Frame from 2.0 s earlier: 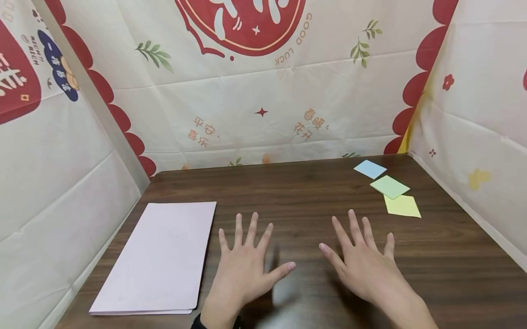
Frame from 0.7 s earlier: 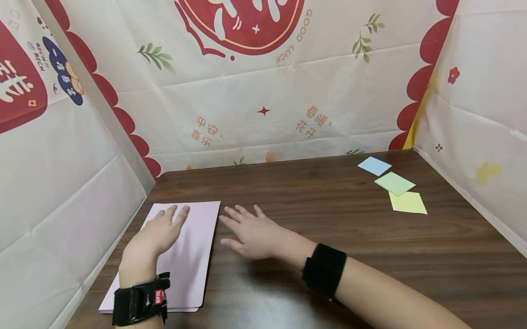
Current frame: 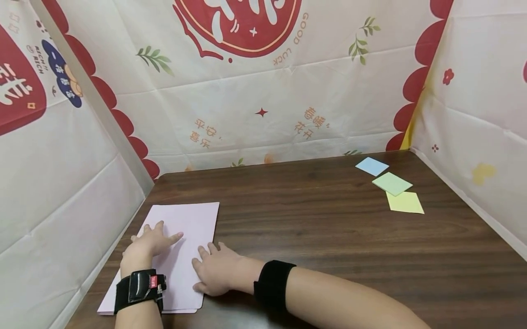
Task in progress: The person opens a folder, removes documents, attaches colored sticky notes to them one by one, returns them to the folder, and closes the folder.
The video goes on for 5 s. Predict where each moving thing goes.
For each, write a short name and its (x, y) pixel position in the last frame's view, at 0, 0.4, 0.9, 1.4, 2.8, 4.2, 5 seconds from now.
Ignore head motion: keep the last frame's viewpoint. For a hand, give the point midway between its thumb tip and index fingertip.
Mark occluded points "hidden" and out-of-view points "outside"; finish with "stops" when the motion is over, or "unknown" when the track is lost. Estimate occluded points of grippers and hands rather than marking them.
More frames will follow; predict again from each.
pink folder: (167, 256) (167, 256) (177, 256) (198, 254) (297, 249) stops
left hand: (180, 230) (181, 235) (191, 237) (210, 235) (294, 249) (297, 251) (318, 292)
right hand: (202, 274) (203, 276) (214, 278) (236, 278) (324, 265) (326, 266) (329, 263)

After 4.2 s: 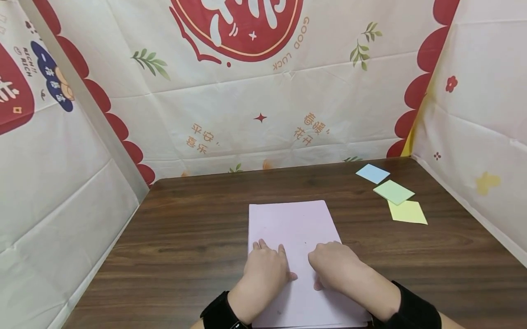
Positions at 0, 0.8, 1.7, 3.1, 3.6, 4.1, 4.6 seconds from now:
pink folder: (298, 260) (298, 260) (294, 245) (261, 262) stops
left hand: (297, 262) (319, 306) (311, 278) (251, 273) (268, 287) stops
right hand: (327, 278) (330, 275) (323, 252) (337, 263) (336, 263) (290, 261) (277, 266)

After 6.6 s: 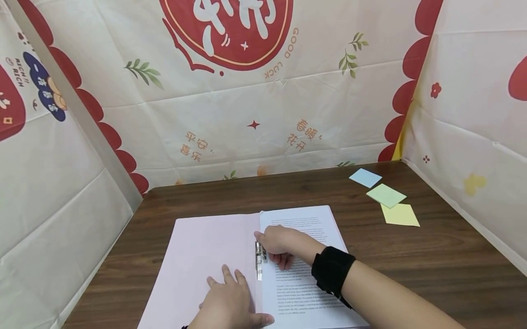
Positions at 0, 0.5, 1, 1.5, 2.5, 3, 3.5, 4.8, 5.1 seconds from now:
pink folder: (255, 271) (255, 271) (255, 271) (254, 270) (154, 262) (119, 262) stops
stack of printed documents: (308, 268) (308, 268) (308, 268) (309, 267) (319, 270) (310, 270) stops
left hand: (263, 295) (263, 294) (261, 295) (179, 278) (82, 230) (40, 235) (103, 230) (290, 285) (291, 286)
right hand: (272, 248) (284, 267) (287, 288) (288, 289) (305, 292) unknown

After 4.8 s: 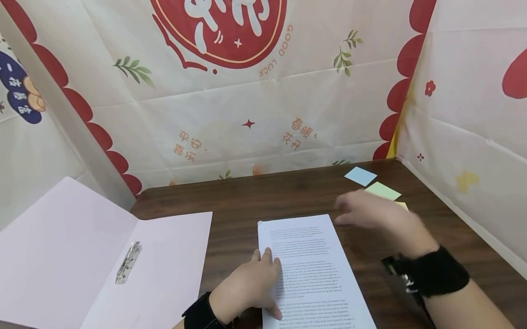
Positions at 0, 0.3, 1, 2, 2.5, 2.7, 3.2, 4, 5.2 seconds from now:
green sticky note pad: (383, 192) (384, 195) (387, 202) (329, 208) (304, 244) (303, 242) (299, 242) hidden (234, 198)
single green sticky note: hidden hidden hidden hidden hidden hidden (297, 231) (292, 228) (312, 204)
left hand: (288, 287) (288, 288) (288, 288) (305, 206) (305, 209) (299, 208) (300, 204) (305, 210) (241, 191)

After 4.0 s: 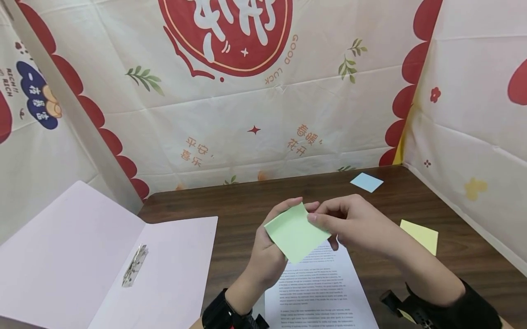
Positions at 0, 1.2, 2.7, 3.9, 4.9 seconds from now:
stack of printed documents: (312, 280) (312, 280) (312, 280) (312, 267) (313, 267)
single green sticky note: (297, 232) (318, 208) (306, 221) (303, 291) hidden
left hand: (310, 214) (246, 196) (290, 212) (297, 262) (298, 275)
right hand: (321, 225) (346, 205) (328, 213) (320, 273) unknown

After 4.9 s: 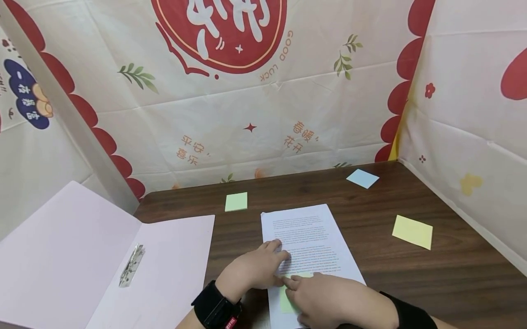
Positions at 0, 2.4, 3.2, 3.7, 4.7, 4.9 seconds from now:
yellow sticky note pad: (413, 232) hidden (291, 236) (279, 232) (284, 241) (284, 241)
left hand: (295, 272) (296, 256) (304, 203) (296, 200) (292, 212) (292, 211)

